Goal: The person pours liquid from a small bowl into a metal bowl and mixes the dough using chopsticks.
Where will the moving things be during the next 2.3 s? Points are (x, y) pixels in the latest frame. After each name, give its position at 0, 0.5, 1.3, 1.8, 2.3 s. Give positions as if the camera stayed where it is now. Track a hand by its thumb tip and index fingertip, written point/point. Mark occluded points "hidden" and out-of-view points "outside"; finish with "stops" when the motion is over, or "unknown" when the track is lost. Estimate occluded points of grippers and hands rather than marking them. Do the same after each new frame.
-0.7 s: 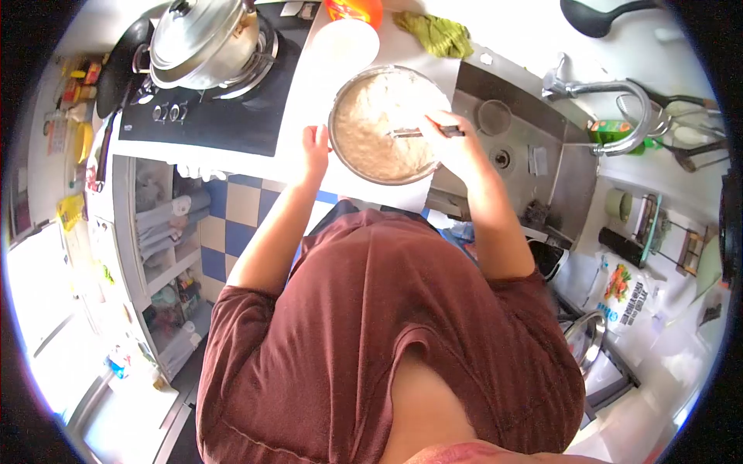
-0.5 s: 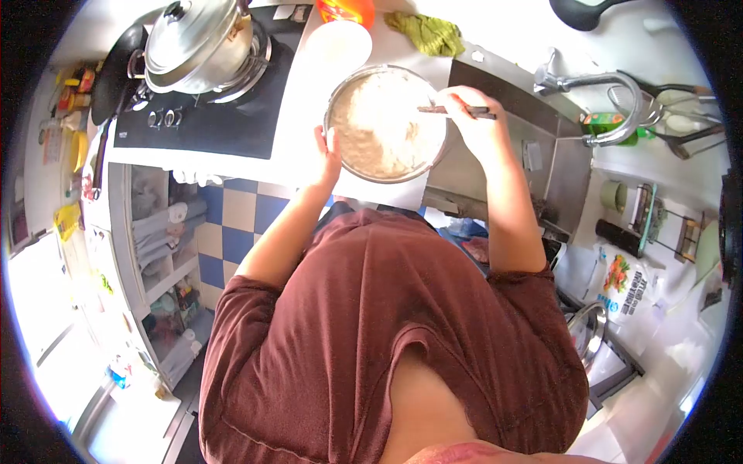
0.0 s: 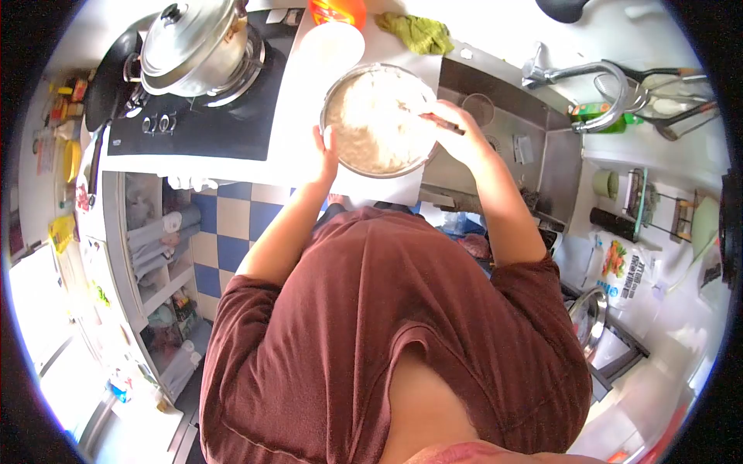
pair of chopsticks: (434, 119) (417, 114) (406, 141) (412, 134) (422, 112)
left hand: (331, 130)/(314, 128) (333, 130)/(322, 128) (333, 148)/(321, 130) stops
right hand: (425, 122)/(424, 113) (433, 117)/(436, 119) (421, 146)/(419, 141) (420, 141)/(422, 141) (428, 118)/(432, 122)

